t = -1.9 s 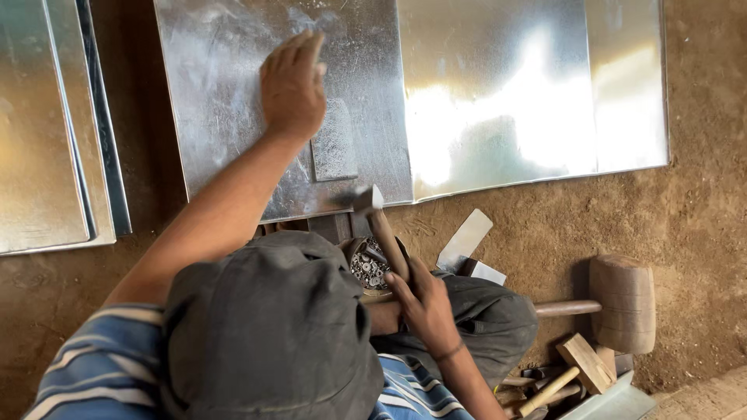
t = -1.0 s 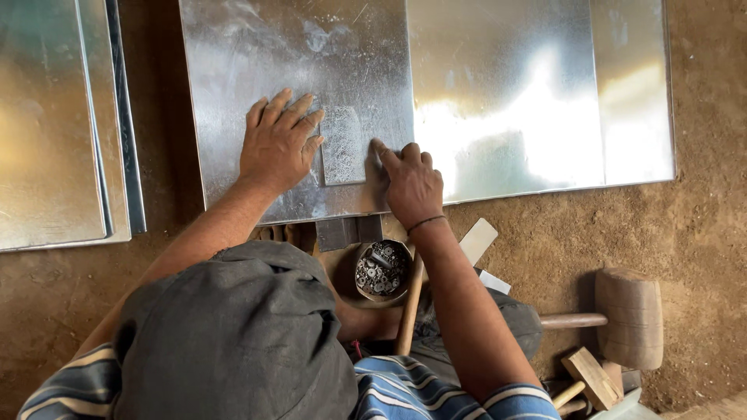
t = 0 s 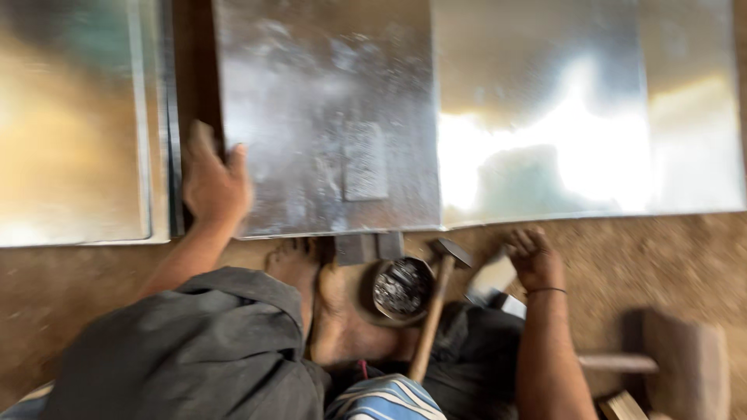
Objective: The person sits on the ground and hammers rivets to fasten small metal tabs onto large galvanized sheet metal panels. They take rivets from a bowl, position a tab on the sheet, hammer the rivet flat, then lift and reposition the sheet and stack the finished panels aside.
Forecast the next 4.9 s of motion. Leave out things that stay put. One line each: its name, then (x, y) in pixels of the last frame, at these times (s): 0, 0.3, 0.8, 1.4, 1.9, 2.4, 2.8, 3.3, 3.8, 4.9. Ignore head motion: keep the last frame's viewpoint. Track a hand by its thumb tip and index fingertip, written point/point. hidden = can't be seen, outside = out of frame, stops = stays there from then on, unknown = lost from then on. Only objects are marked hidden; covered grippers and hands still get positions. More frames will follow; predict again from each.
large folded galvanized sheet panel: (479, 111) (409, 95) (212, 113) (214, 134) (110, 114) outside (232, 115) (275, 159) (268, 191) (268, 191)
small flat metal tab: (493, 278) (493, 278) (493, 278) (493, 278) (493, 278) (493, 278) (493, 278) (493, 278) (508, 259) (360, 246)
left hand: (248, 147)/(220, 133) (193, 149)/(189, 166) (126, 190)/(61, 173) (272, 263)/(263, 225) (119, 234)/(117, 154) outside (274, 242)/(278, 203) (284, 234)/(299, 202) (329, 235)/(348, 194) (344, 186)/(342, 202)
right hand: (541, 216)/(526, 215) (537, 204)/(532, 207) (378, 241)/(376, 233) (466, 201)/(466, 213) (694, 120)/(631, 140) outside/(618, 22) (469, 181)/(476, 162) (483, 216)/(480, 223) (493, 256)/(533, 248) (377, 281)/(369, 271)

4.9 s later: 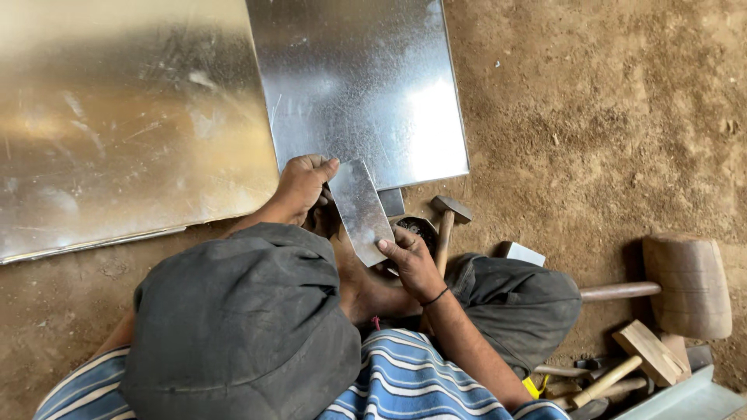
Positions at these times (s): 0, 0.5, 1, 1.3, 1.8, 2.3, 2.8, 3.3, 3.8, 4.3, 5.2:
small flat metal tab: (361, 211) (371, 198) (371, 197) (370, 196) (369, 192) (369, 192) (369, 192) (371, 197) (369, 198) (369, 197) (381, 194)
short steel rivet punch: hidden hidden hidden (405, 237) (420, 228) (332, 218) (339, 178) (339, 180) (339, 181) (339, 183) (345, 185)
left hand: (338, 159)/(338, 176) (318, 195)/(344, 167) (346, 221)/(348, 176) (346, 221)/(346, 177) (356, 200)/(359, 181) (333, 203)/(335, 190) (312, 203)/(350, 178) (332, 193)/(358, 180) (338, 197)/(357, 181) (346, 199)/(356, 185) (343, 189)/(363, 176)
right hand: (381, 242)/(372, 236) (384, 224)/(381, 230) (406, 219)/(393, 228) (405, 242)/(407, 241) (413, 234)/(421, 236) (404, 229)/(404, 235) (408, 238)/(412, 238) (403, 234)/(399, 233) (399, 234)/(396, 234) (417, 216)/(416, 211) (430, 205)/(445, 199)

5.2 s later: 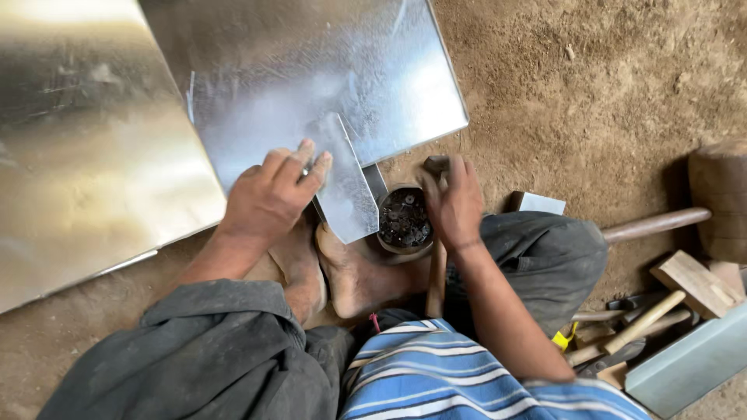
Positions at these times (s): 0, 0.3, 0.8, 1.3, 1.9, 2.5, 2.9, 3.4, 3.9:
steel hammer with wooden handle: (440, 210) (451, 201) (413, 158) (374, 148) (411, 157) (376, 137) (362, 156) (373, 147) outside
short steel rivet punch: (306, 170) (315, 175) hidden hidden hidden hidden hidden (285, 112) (329, 105)
left hand: (305, 176)/(324, 156) (314, 183)/(332, 162) (312, 186)/(334, 159) (318, 185)/(334, 160) (316, 175)/(331, 151) (313, 183)/(330, 159) (318, 182)/(332, 158) (312, 129)/(310, 124) (343, 114)/(335, 109)
right hand: (416, 169)/(432, 159) (439, 220)/(456, 187) (423, 219)/(426, 171) (386, 192)/(382, 149) (419, 207)/(423, 163) (388, 186)/(386, 135) (378, 198)/(371, 159) (390, 189)/(387, 148) (565, 158)/(570, 122)

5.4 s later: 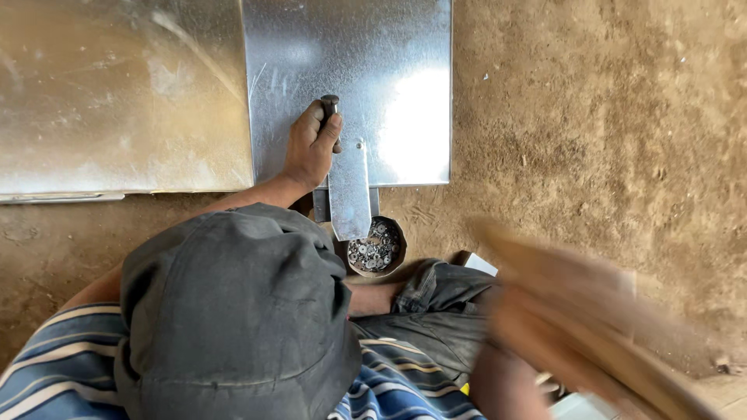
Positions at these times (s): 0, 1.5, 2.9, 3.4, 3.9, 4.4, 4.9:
steel hammer with wooden handle: (595, 338) (423, 173) (441, 244) (411, 245) stops
short steel rivet punch: (330, 114) (363, 138) (292, 168) (248, 147) (278, 199) (297, 201) (299, 202)
left hand: (339, 113)/(339, 120) (370, 148)/(362, 133) (314, 184)/(306, 158) (277, 151)/(260, 147) (299, 200)/(288, 192) (304, 204)/(305, 189) (305, 204)/(306, 191)
right hand: (652, 346)/(606, 313) (414, 229)/(412, 237) (435, 297)/(444, 279) (374, 246)/(377, 248) (371, 235)/(374, 236) (391, 243)/(383, 240) (370, 229)/(373, 229)

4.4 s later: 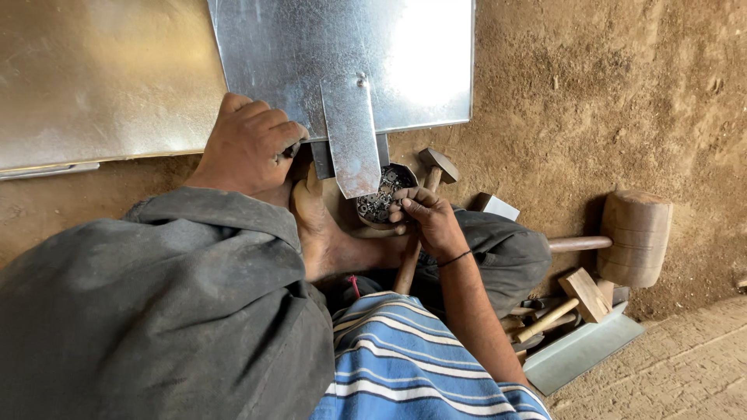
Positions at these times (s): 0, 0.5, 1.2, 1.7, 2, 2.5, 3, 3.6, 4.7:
large folded galvanized sheet panel: (228, 72) (228, 72) (228, 72) (228, 72) (228, 72) (139, 35) hidden (47, 43) (34, 30)
steel hammer with wooden handle: (427, 192) (427, 192) (427, 192) (427, 192) (427, 192) (427, 192) (427, 192) (426, 201) (351, 135)
small flat metal tab: (350, 136) (350, 136) (350, 136) (343, 135) (341, 137) (338, 140) (329, 90) (342, 143) (335, 148)
left hand: (298, 153)/(297, 135) (299, 153)/(299, 137) (330, 185)/(320, 153) (358, 200)/(370, 169) (362, 191)/(371, 162) (286, 140)/(317, 122) (241, 68)/(297, 46) (290, 138)/(321, 125) (289, 141)/(315, 125)
right hand: (400, 191)/(391, 188) (376, 176)/(379, 176) (397, 212)/(400, 210) (396, 220)/(400, 219) (400, 218)/(402, 218) (398, 189)/(399, 188) (306, 102)/(323, 78) (418, 206)/(441, 178) (358, 181)/(372, 132)

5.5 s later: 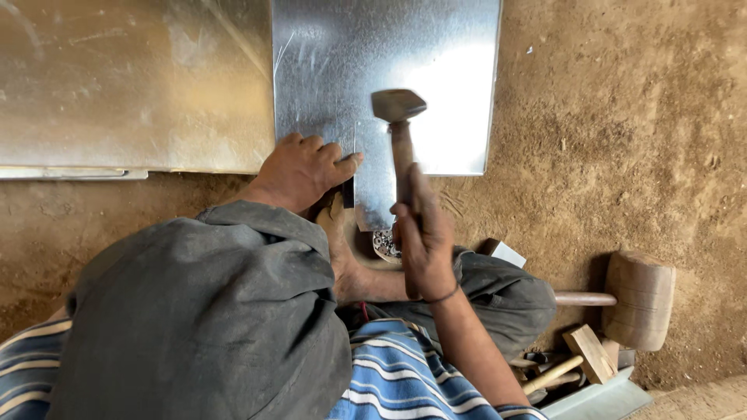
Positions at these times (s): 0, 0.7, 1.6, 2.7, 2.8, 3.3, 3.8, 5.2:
steel hammer with wooden handle: (403, 157) (410, 199) (438, 195) (395, 167) (472, 149) (429, 149) (447, 189) (408, 169)
short steel rivet punch: hidden (337, 129) (335, 113) (343, 185) (343, 185) (343, 183) (342, 181) (364, 120)
left hand: (327, 179)/(355, 158) (337, 142)/(328, 127) (366, 125)/(352, 117) (358, 189)/(352, 168) (356, 192)/(350, 172) (346, 189)/(356, 165) (355, 185)/(350, 171) (378, 142)/(363, 126)
right hand: (404, 206)/(417, 163) (397, 238)/(398, 237) (445, 238)/(432, 245) (408, 199)/(408, 216) (473, 210)/(461, 230) (437, 198)/(431, 217) (441, 234)/(440, 251) (421, 223)/(421, 236)

